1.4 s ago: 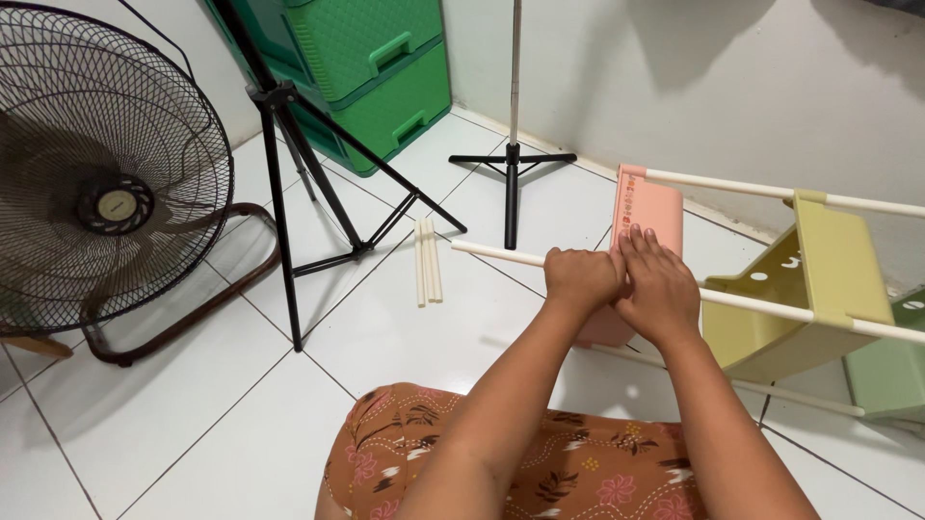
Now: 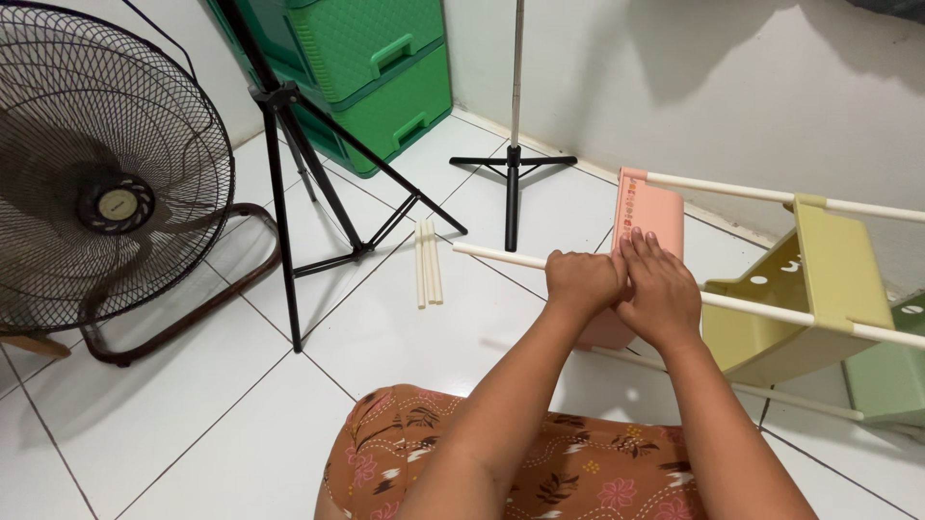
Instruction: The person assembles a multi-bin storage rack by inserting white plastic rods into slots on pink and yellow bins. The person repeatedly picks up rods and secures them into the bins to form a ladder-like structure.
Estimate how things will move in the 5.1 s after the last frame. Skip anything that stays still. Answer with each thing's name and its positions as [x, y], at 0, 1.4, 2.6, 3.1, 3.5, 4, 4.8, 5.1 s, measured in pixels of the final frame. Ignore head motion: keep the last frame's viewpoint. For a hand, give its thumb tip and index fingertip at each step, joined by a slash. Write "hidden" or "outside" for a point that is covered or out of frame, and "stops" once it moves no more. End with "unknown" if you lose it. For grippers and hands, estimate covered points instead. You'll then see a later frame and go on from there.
left hand: [615, 253]/[601, 285] [614, 255]/[602, 288] [588, 285]/[575, 290] [569, 260]/[541, 266] [556, 255]/[537, 279] [560, 257]/[536, 272] [527, 252]/[511, 269] [559, 255]/[539, 267]
right hand: [609, 293]/[624, 239] [612, 293]/[624, 241] [595, 306]/[623, 234] [599, 304]/[627, 229] [597, 309]/[621, 239] [609, 309]/[624, 240] [610, 300]/[622, 235] [610, 300]/[623, 235]

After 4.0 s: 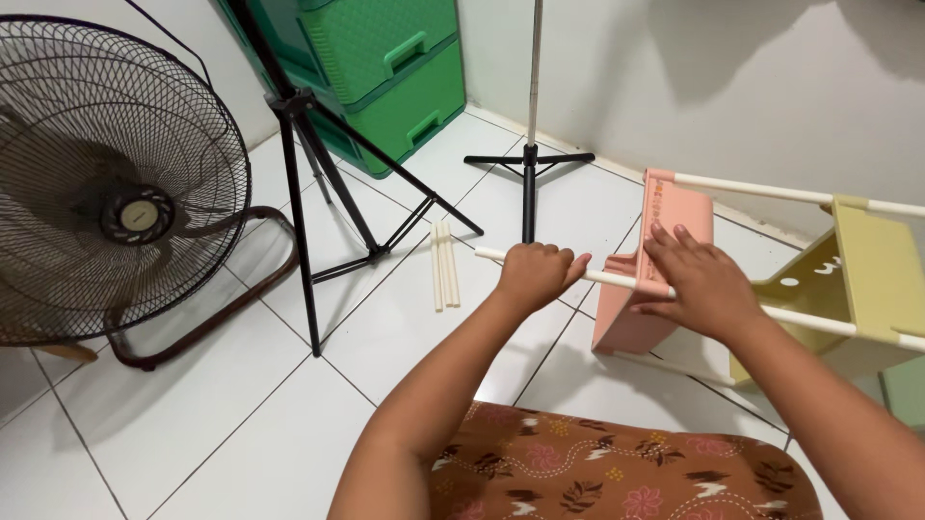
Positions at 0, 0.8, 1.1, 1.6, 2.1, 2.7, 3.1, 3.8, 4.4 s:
left hand: [584, 258]/[558, 274] [549, 253]/[533, 270] [583, 257]/[562, 269] [579, 252]/[560, 276] [597, 270]/[586, 281] [614, 262]/[604, 273] [606, 269]/[600, 279] [652, 273]/[618, 273] [636, 263]/[617, 286]

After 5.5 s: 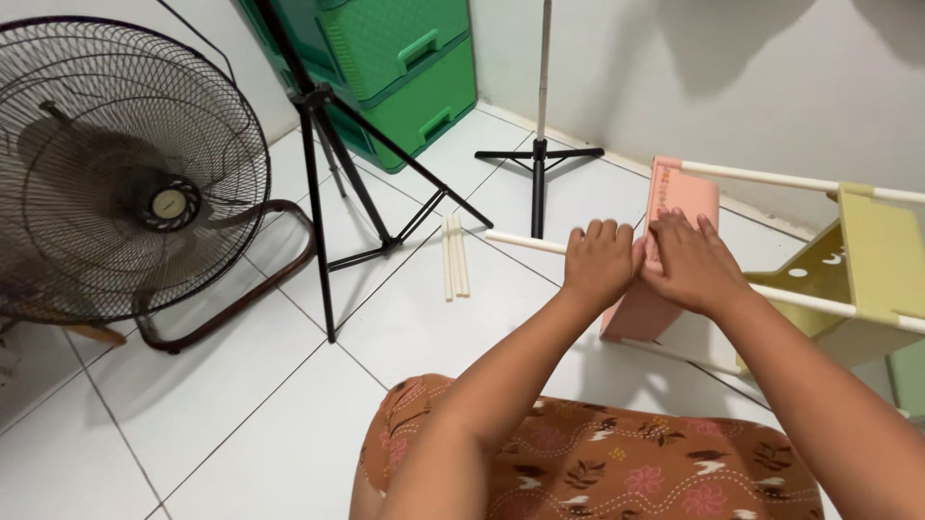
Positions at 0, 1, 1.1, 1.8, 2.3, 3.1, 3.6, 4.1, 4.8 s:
storage rack with pink, yellow and green bins: [831, 280] [744, 324] [744, 324] [744, 324] [744, 324] [744, 324] [832, 294] [828, 319] [831, 324]
white plastic rod: [564, 250] [567, 352] stops
white plastic rod: [447, 260] hidden hidden [453, 261] [448, 270] [462, 167] [558, 176] [558, 209] [549, 229]
left hand: [642, 242]/[626, 244] [447, 247]/[436, 216] [435, 253]/[426, 224] [462, 298]/[459, 291] [452, 317]/[440, 307] [467, 219]/[458, 207] [542, 212]/[538, 188] [563, 211]/[563, 191] [585, 232]/[573, 227]
right hand: [642, 262]/[653, 222] [454, 249]/[451, 224] [452, 256]/[440, 229] [475, 293]/[455, 262] [479, 300]/[463, 271] [564, 228]/[555, 198] [640, 259]/[671, 211] [624, 318]/[641, 264] [631, 224]/[635, 219]

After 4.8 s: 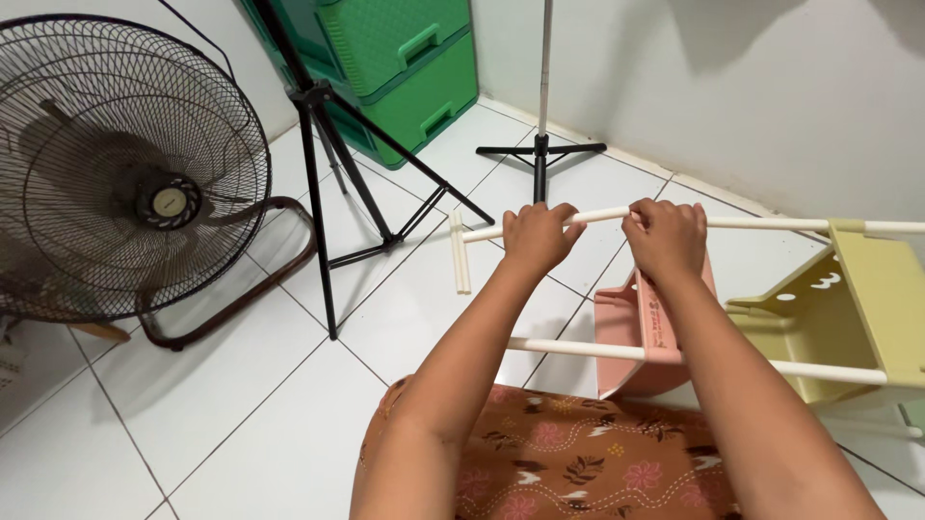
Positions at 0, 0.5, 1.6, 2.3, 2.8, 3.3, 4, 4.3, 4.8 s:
left hand: [581, 227]/[570, 222] [584, 227]/[575, 221] [587, 224]/[580, 224] [594, 228]/[581, 232] [604, 225]/[590, 238] [623, 234]/[610, 230] [627, 218]/[610, 232] [630, 221]/[612, 235] [622, 223]/[612, 243]
right hand: [626, 218]/[631, 214] [628, 220]/[631, 213] [626, 225]/[628, 218] [632, 230]/[628, 222] [635, 227]/[632, 221] [634, 228]/[634, 220] [645, 222]/[644, 224] [643, 225]/[644, 231] [641, 227]/[643, 233]

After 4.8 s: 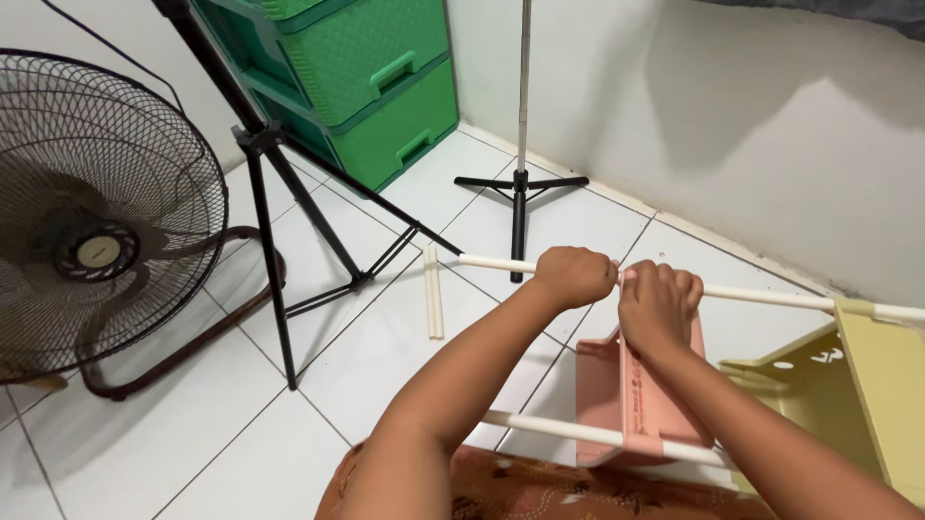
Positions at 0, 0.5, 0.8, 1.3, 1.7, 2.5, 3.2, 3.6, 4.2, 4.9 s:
storage rack with pink, yellow and green bins: [827, 397] [834, 397] [834, 394] [835, 395] [836, 397] [844, 397] [854, 425] [867, 448] [871, 455] [821, 336]
white plastic rod: [536, 267] [540, 344] [537, 330] [542, 303] [554, 315] [548, 289] [536, 379] [562, 442] stops
left hand: [608, 269]/[598, 288] [588, 263]/[562, 270] [585, 261]/[563, 277] [582, 254]/[562, 284] [570, 257]/[548, 265] [542, 250]/[529, 271] [598, 280]/[590, 292] [646, 286]/[640, 312] [671, 285]/[669, 296] [671, 288]/[648, 282]
right hand: [628, 274]/[629, 279] [632, 270]/[634, 274] [631, 269]/[634, 275] [629, 271]/[633, 273] [633, 268]/[634, 275] [618, 276]/[633, 278] [627, 292]/[634, 294] [641, 310]/[649, 306] [643, 308]/[661, 304] [693, 309]/[708, 296]

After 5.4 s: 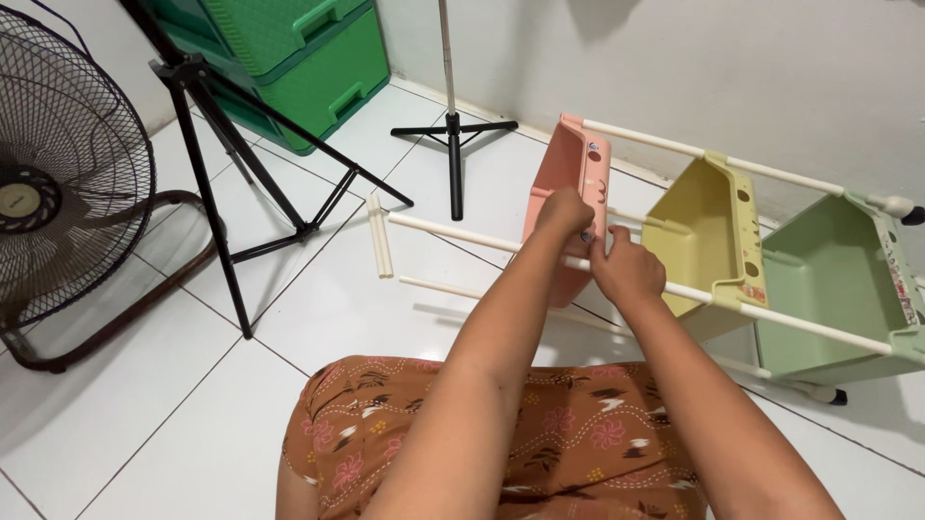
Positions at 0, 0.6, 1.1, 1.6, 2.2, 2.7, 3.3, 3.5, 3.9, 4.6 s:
storage rack with pink, yellow and green bins: [704, 238] [708, 241] [732, 232] [747, 233] [732, 240] [723, 240] [724, 244] [726, 243] [686, 257] [686, 257]
left hand: [588, 215]/[581, 215] [591, 198]/[575, 199] [588, 186]/[585, 161] [606, 183]/[599, 161] [581, 229]/[577, 218] [577, 258]/[579, 240] [570, 278]/[573, 265] [571, 284]/[568, 265] [503, 242]/[506, 233] [399, 241]/[401, 225]
right hand: [597, 238]/[612, 229] [578, 259]/[601, 238] [550, 280]/[594, 232] [567, 272]/[586, 234] [624, 179]/[650, 181] [613, 203]/[639, 209] [595, 210]/[614, 195] [575, 216]/[585, 205] [502, 226]/[496, 206] [425, 253]/[411, 220]

